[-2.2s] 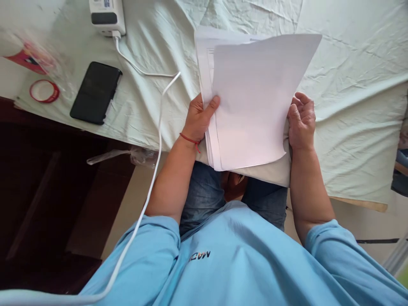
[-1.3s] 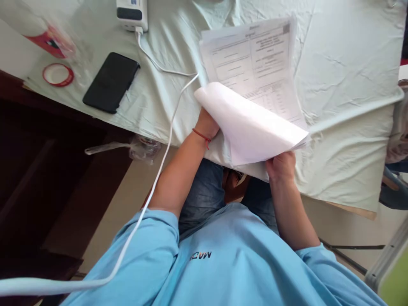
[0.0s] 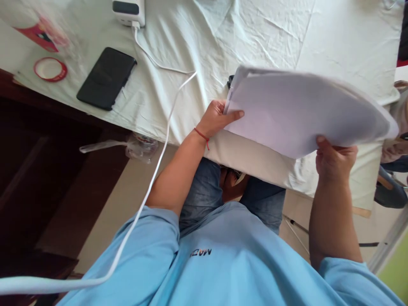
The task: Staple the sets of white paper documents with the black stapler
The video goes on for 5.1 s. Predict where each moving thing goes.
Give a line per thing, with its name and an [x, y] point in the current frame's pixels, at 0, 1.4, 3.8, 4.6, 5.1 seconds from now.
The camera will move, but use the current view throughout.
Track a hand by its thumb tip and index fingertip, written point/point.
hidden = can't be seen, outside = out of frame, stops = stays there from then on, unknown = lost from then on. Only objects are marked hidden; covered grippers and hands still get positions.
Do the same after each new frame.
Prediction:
stack of white paper documents: [303, 110] [304, 113] [269, 141] [267, 146] [267, 143]
left hand: [246, 114]/[240, 117] [246, 117]/[243, 117] [225, 102]/[229, 85] [224, 103]/[229, 87] [226, 102]/[235, 89]
right hand: [317, 136]/[329, 137] [302, 140]/[309, 138] [285, 124]/[285, 129] [281, 133]/[284, 131] [280, 129]/[285, 131]

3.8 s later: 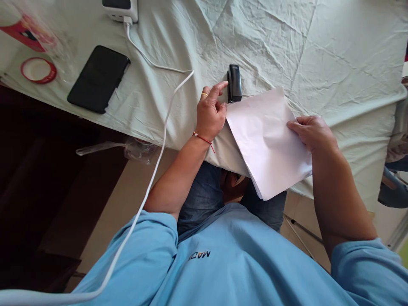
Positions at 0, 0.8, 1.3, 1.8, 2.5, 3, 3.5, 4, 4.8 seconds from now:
stack of white paper documents: [270, 142] [268, 148] [268, 145] [267, 143] [273, 158] [258, 125] [257, 127] [259, 129] [255, 130]
left hand: [224, 102]/[228, 84] [223, 103]/[228, 86] [225, 102]/[234, 88] [222, 101]/[233, 92] [224, 118]/[221, 114] [226, 131]/[217, 144] [225, 134]/[209, 144] [221, 127]/[207, 139] [208, 124]/[205, 112]
right hand: [287, 125]/[287, 130] [283, 134]/[286, 131] [281, 130]/[286, 132] [283, 133]/[285, 133] [297, 154]/[294, 156] [283, 120]/[278, 127] [273, 125]/[281, 125] [276, 120]/[281, 126] [280, 119]/[289, 131]

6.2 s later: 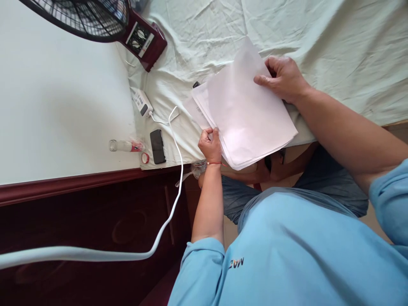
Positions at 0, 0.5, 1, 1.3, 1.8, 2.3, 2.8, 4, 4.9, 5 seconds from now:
right hand: [253, 82]/[268, 78] [262, 79]/[270, 76] [262, 79]/[273, 75] [261, 80]/[273, 76] [259, 78]/[270, 74] [263, 80]/[269, 77] [260, 85]/[267, 76] stops

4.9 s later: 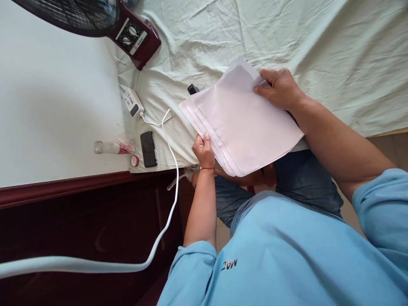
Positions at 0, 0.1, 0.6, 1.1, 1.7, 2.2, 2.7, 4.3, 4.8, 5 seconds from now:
stack of white paper documents: [241, 119] [241, 119] [240, 121] [239, 115] [237, 119] [232, 117] [187, 101] [233, 92] [244, 99] [244, 91]
left hand: [206, 132]/[209, 140] [207, 132]/[209, 141] [207, 132]/[211, 133] [212, 132]/[213, 139] [210, 132]/[213, 135] [208, 130]/[210, 133] [181, 126]/[183, 120] unknown
right hand: [258, 92]/[267, 87] [258, 92]/[267, 87] [255, 94]/[265, 89] [255, 87]/[266, 85] [251, 86]/[265, 88] [241, 86]/[251, 84] [250, 68]/[245, 89] [267, 72]/[280, 69] [263, 83]/[271, 71] [264, 79]/[273, 68]

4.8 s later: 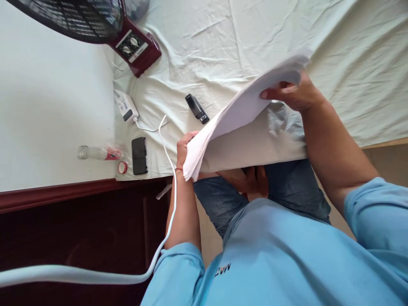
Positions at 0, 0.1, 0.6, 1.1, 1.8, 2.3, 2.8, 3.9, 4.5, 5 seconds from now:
stack of white paper documents: [239, 110] [239, 103] [224, 96] [234, 84] [257, 154] [254, 145] [257, 143] [255, 136] [263, 131] [231, 133]
black stapler: [197, 109] [197, 109] [197, 109] [197, 109] [197, 109] [197, 109] [197, 109] [194, 105] [190, 98] [190, 98]
left hand: [206, 138]/[202, 134] [202, 137]/[197, 129] [198, 134]/[195, 135] unknown

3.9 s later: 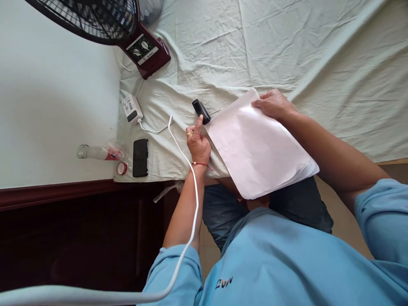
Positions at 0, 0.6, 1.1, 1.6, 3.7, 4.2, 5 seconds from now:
stack of white paper documents: [260, 144] [270, 141] [237, 140] [238, 135] [242, 140] [241, 140] [243, 143]
left hand: [201, 135]/[201, 116] [204, 140]/[194, 129] [213, 151]/[211, 162] [204, 150]/[208, 156] [207, 148]/[209, 151] [206, 148]/[207, 152] [212, 148]/[209, 147]
right hand: [248, 106]/[252, 106] [259, 105]/[261, 103] [242, 105]/[246, 109] [245, 115]/[250, 106] [248, 107]/[256, 106] [251, 103]/[265, 104] [247, 108]/[264, 110]

